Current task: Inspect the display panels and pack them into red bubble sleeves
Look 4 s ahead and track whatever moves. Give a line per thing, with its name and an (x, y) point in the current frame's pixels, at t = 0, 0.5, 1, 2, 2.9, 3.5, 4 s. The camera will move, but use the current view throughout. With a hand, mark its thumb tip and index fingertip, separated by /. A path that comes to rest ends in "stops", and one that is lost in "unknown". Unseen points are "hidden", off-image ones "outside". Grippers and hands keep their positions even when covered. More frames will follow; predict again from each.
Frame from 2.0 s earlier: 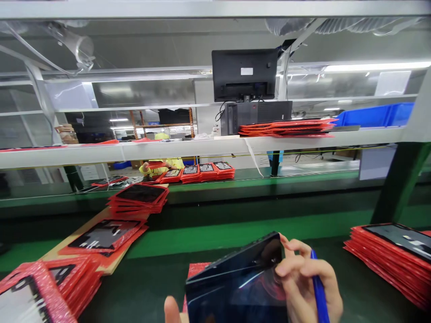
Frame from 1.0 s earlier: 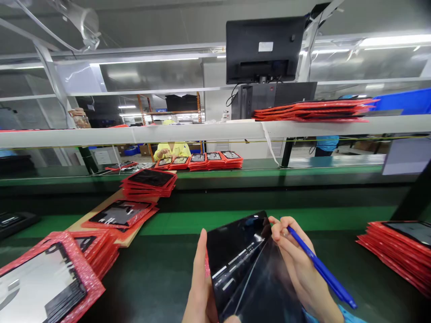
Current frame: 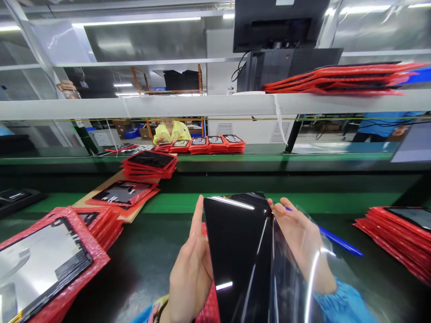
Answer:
black display panel with protective film: (242, 265) (249, 268) (242, 276) (229, 297) (146, 287) (151, 283) (151, 283)
red bubble sleeve: (209, 303) (209, 303) (209, 303) (230, 300) (144, 294) (150, 292) (150, 292)
blue pen: (327, 233) (313, 236) (328, 257) (286, 318) (300, 318) (286, 322) (289, 306)
left hand: (195, 227)/(200, 202) (194, 225)/(200, 200) (212, 237)/(198, 208) (203, 273)/(196, 283) (131, 275)/(127, 266) (203, 294)/(200, 279) (204, 283)/(202, 273)
right hand: (285, 208)/(285, 201) (271, 212)/(280, 202) (293, 218)/(291, 208) (266, 288)/(259, 285) (257, 299)/(263, 315) (252, 306)/outside (258, 290)/(269, 310)

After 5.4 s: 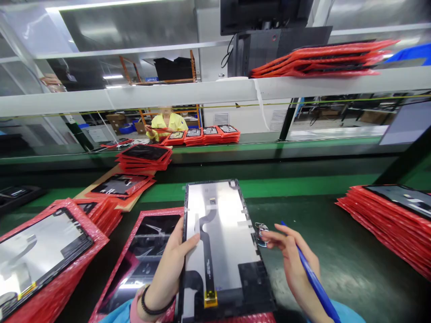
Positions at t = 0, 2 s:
black display panel with protective film: (220, 247) (212, 206)
blue pen: (312, 276) (296, 233)
left hand: (200, 233)/(194, 214) (185, 206)/(160, 183)
right hand: (287, 237)/(275, 227) (257, 220)/(256, 197)

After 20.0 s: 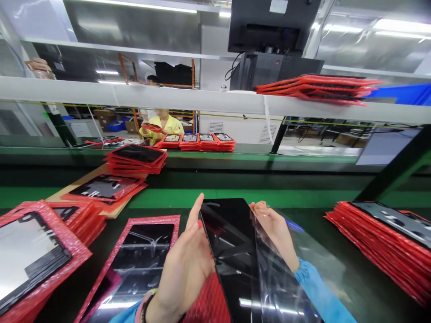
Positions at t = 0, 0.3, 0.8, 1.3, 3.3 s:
black display panel with protective film: (244, 262) (246, 266) (251, 267) (252, 267) (277, 265)
blue pen: (290, 224) (283, 219) (284, 217) hidden (326, 226)
left hand: (203, 221)/(203, 195) (203, 216)/(201, 194) (206, 215)/(203, 194) (207, 215)/(203, 195) (248, 289)/(254, 246)
right hand: (259, 199)/(265, 205) (259, 196)/(256, 199) (257, 199)/(253, 199) unknown

